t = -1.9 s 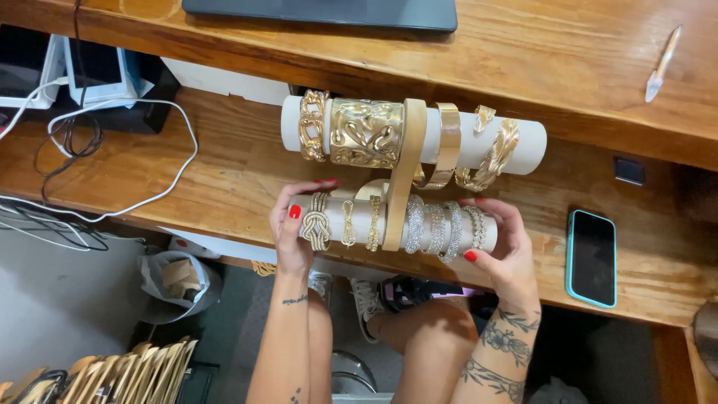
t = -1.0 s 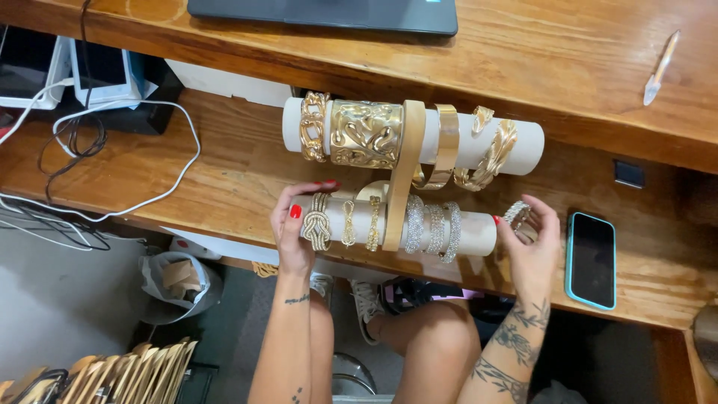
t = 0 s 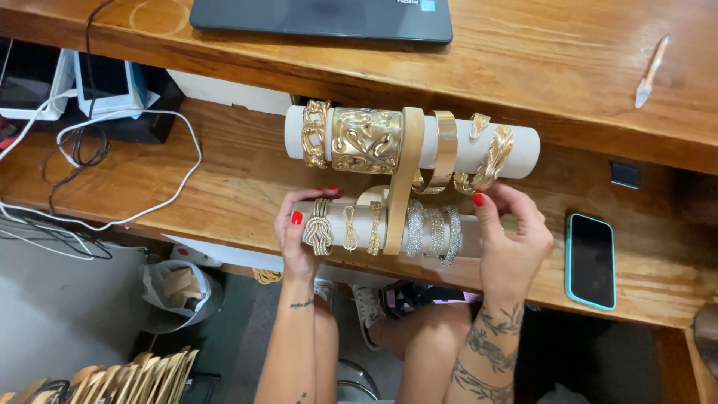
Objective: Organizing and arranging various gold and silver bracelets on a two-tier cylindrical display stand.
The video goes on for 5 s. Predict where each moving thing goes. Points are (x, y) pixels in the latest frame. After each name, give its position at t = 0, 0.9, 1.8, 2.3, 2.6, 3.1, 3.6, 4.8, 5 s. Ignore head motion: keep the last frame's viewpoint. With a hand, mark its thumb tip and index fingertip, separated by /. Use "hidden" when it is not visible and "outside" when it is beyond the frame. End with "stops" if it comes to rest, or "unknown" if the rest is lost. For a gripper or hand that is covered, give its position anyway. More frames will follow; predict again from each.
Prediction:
gold leaf cuff bracelet: (489, 159) (508, 193) (491, 193) stops
smooth gold bangle: (441, 153) (441, 153) (443, 152) (526, 147) (572, 186) (532, 197) (524, 200) stops
gold knot bracelet: (319, 228) (319, 228) (319, 228) (319, 228) (319, 228) (319, 228) (319, 228) (289, 223) (226, 199)
left hand: (298, 215)/(322, 193) (297, 215)/(322, 192) (298, 217)/(324, 193) (297, 217)/(323, 193) (303, 220)/(320, 195) (296, 216)/(322, 193) (297, 215)/(323, 192) (301, 245)/(282, 185) (235, 203)/(205, 182)
right hand: (476, 195)/(487, 185) (508, 212)/(513, 206) (451, 192)/(460, 180) (497, 180)/(505, 180) (556, 205)/(558, 206) (525, 217)/(525, 210) (528, 202)/(528, 191) (467, 235)/(464, 204) (465, 237)/(461, 206)

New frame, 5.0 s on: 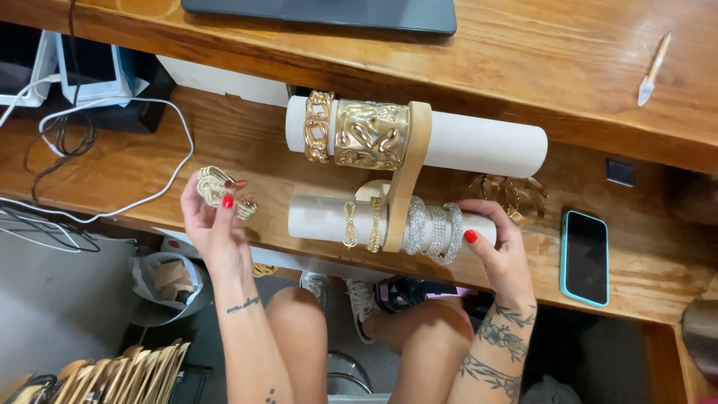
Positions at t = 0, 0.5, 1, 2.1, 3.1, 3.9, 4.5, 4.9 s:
gold knot bracelet: (223, 192) (266, 184) (242, 166) stops
thin gold bow bracelet: (349, 223) (349, 223) (349, 223) (277, 213) (278, 181) (301, 175) stops
gold beaded bracelet: (375, 224) (375, 224) (375, 224) (375, 224) (375, 224) (371, 225) (263, 206) (281, 219)
left hand: (232, 196)/(199, 174) (276, 192)/(261, 170) (361, 262)/(349, 201) (305, 236)/(273, 188) (286, 195)/(255, 174) (372, 255)/(376, 202) (272, 239)/(265, 184) (298, 246)/(283, 200)

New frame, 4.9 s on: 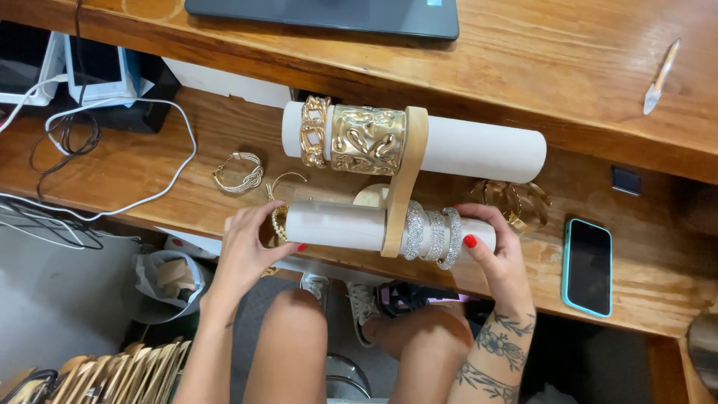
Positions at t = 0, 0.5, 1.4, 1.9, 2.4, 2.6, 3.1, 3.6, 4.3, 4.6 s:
two-tier bracelet display stand: (405, 181) (402, 180) (402, 182) (409, 184) (408, 183) (406, 183) (405, 182) (408, 185) (423, 185) (432, 187)
gold chain-link bracelet: (314, 131) (314, 131) (299, 134) (248, 127) hidden hidden hidden hidden (302, 139) (302, 139)
wide embossed gold cuff: (367, 140) (367, 140) (367, 140) (367, 140) (367, 140) (367, 140) (367, 140) (387, 149) (242, 130) (324, 177)
left hand: (297, 251)/(283, 203) (262, 198)/(245, 173) (310, 166)/(321, 109) (259, 161)/(248, 97) (329, 164)/(311, 150) (323, 158)/(303, 153) (289, 154)/(273, 150) (391, 203)/(416, 94) (268, 154)/(239, 93) (332, 204)/(322, 164)
right hand: (463, 238)/(459, 206) (462, 237)/(458, 205) (467, 238)/(459, 214) (468, 239)/(462, 216) (465, 238)/(461, 209) (464, 238)/(460, 207) (462, 237)/(458, 207) (466, 243)/(463, 221) (474, 245)/(470, 222) (476, 246)/(477, 219)

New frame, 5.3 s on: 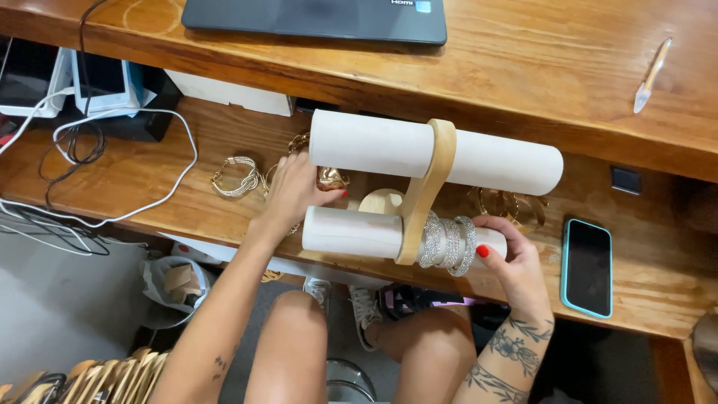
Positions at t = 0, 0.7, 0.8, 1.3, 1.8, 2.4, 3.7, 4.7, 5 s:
silver pearl beaded bracelet: hidden hidden hidden hidden (486, 228) hidden (499, 250) (493, 251) (478, 250)
left hand: (342, 196)/(323, 165) (341, 193)/(313, 152) (338, 194)/(308, 147) (316, 213)/(327, 196) (306, 247)/(300, 194) (308, 246)/(307, 201) (307, 244)/(308, 201) (307, 237)/(309, 201) (310, 236)/(312, 201)
right hand: (473, 248)/(475, 220) (474, 247)/(474, 219) (473, 247)/(473, 219) (476, 244)/(469, 219) (562, 234)/(559, 231) (488, 258)/(488, 233) (484, 279)/(501, 218) (472, 284)/(488, 218) (458, 282)/(481, 218)

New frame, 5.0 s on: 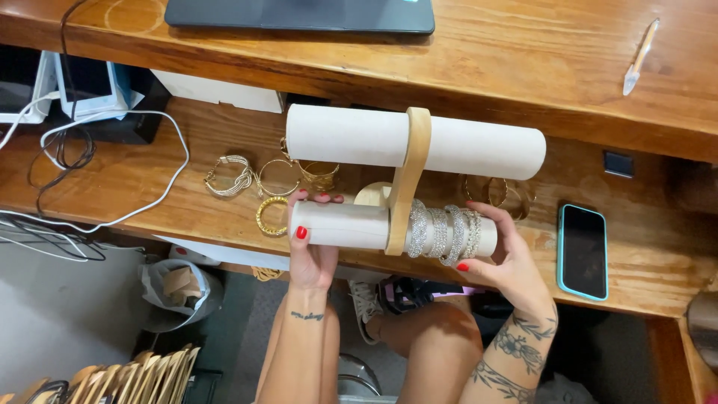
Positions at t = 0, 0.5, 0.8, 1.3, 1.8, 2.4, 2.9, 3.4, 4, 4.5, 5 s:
gold leaf cuff bracelet: (485, 190) (485, 190) (485, 190) (485, 190) (485, 190) (485, 190) (485, 190) (485, 190) (485, 190) (480, 192) (572, 162)
smooth gold bangle: (512, 199) (512, 199) (512, 199) (512, 199) (510, 200) (560, 179) (483, 165) (464, 155) (456, 154) stops
right hand: (452, 266)/(473, 202) (448, 261)/(468, 208) (451, 259)/(470, 208) (559, 205)/(553, 206) (496, 215)/(499, 206) (557, 213)/(557, 209) (487, 203)/(489, 202) (464, 193)/(461, 192) (526, 189)/(524, 188) (472, 205)/(477, 196) (558, 202)/(549, 194)

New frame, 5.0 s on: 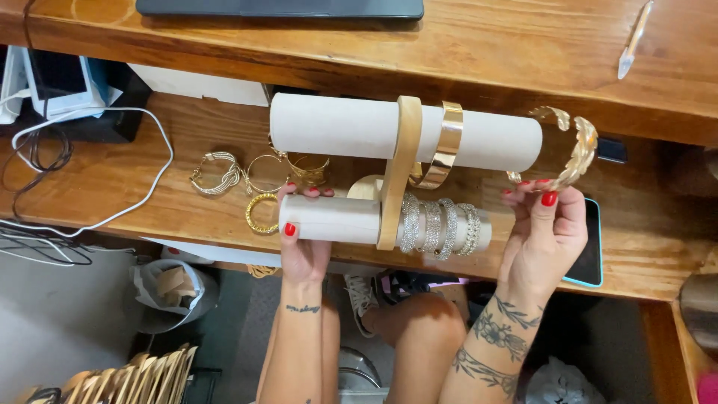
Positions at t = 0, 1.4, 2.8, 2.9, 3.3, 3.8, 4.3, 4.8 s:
gold leaf cuff bracelet: (567, 151) (496, 150) stops
gold beaded bracelet: (263, 213) (263, 213) (271, 206) (278, 205) (281, 206) (302, 216) (376, 216) (373, 221)
left hand: (292, 224)/(293, 186) (294, 224)/(295, 183) (258, 217)/(263, 212) (267, 214)/(274, 212) (272, 215)/(267, 211) (303, 229)/(281, 183) (378, 236)/(344, 191) (273, 220)/(267, 204)
right hand: (552, 192)/(543, 185) (464, 246)/(473, 196) (464, 247)/(474, 198) (464, 247)/(473, 197) (466, 247)/(475, 199) (463, 246)/(473, 198) stops

